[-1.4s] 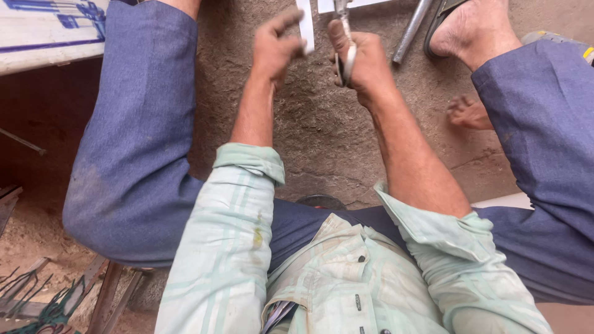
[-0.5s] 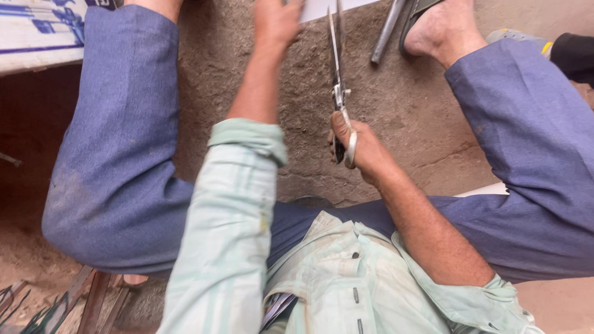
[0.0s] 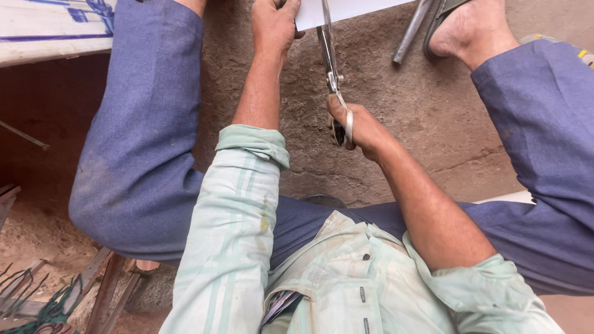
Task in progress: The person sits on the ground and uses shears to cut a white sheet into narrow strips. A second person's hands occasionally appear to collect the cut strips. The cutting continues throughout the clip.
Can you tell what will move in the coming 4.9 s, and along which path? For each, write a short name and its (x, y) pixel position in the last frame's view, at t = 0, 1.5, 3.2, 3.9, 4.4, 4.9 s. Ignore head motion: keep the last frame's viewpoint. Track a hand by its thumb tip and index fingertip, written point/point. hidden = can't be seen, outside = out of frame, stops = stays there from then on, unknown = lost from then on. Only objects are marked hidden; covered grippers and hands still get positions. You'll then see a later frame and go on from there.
large metal shears: (333, 79) (310, 50) (341, 98) (327, 107) (310, 77) (305, 76)
white sheet: (343, 9) (328, 11) (348, 8) (325, 16) (313, 19) (311, 19)
left hand: outside outside/(290, 8) outside (284, 2)/(284, 6) (270, 3)/(278, 12) (268, 4)/(274, 13)
right hand: (333, 97)/(331, 128) (304, 72)/(315, 102) (346, 121)/(340, 150) (323, 132)/(329, 157) (304, 103)/(316, 130) (299, 101)/(311, 129)

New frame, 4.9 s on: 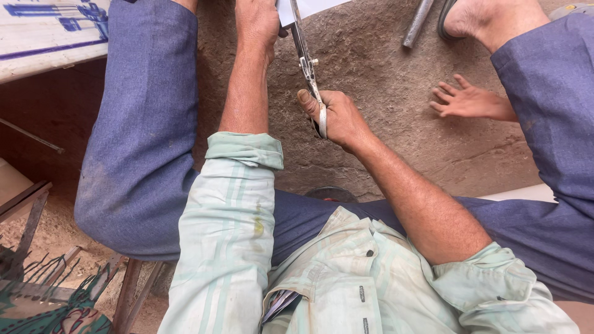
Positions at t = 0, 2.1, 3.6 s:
large metal shears: (307, 67) (321, 63) (304, 33)
right hand: (301, 94)/(317, 121) (324, 84)/(325, 116) (299, 52)/(310, 88)

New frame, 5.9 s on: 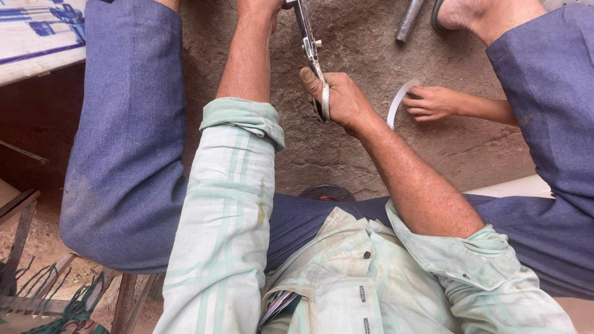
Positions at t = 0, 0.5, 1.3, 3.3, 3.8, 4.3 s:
large metal shears: (310, 48) (307, 34) (305, 22) (311, 66) (304, 49) (302, 53)
right hand: (305, 73)/(319, 105) (301, 55)/(315, 90) (296, 23)/(308, 62) (307, 96)/(322, 122) (296, 78)/(314, 105) (297, 82)/(311, 111)

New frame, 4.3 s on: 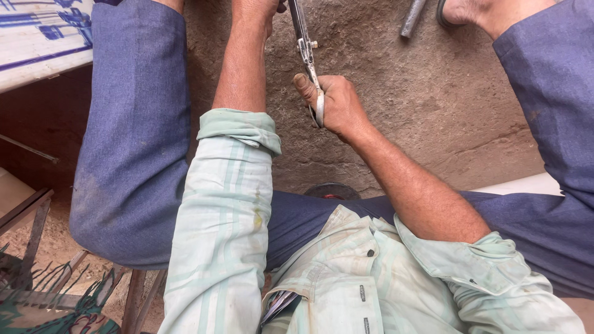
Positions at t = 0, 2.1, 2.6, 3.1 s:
large metal shears: (305, 51) (345, 79) (317, 88) (294, 60)
right hand: (300, 80)/(315, 109) (348, 104)/(339, 134) (314, 118)/(327, 142) (290, 89)/(306, 117)

